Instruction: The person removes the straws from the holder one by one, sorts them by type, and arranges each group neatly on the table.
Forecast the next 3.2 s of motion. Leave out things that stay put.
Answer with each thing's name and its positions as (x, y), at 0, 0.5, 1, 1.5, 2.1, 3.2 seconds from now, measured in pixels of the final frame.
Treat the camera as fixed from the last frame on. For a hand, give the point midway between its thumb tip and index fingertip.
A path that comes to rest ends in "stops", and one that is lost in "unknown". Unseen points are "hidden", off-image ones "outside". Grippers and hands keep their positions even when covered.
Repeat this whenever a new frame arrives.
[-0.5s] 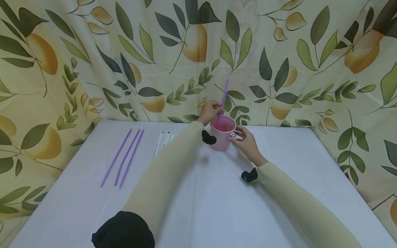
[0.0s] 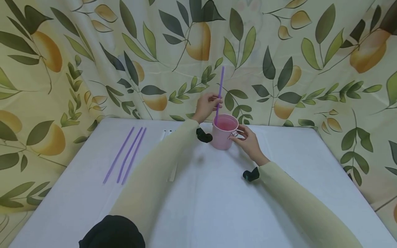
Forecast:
purple plastic straw: (220, 97) (212, 82) (197, 81) (177, 104) (148, 127) hidden
left hand: (228, 98) (221, 82) (205, 77) (186, 99) (159, 119) unknown

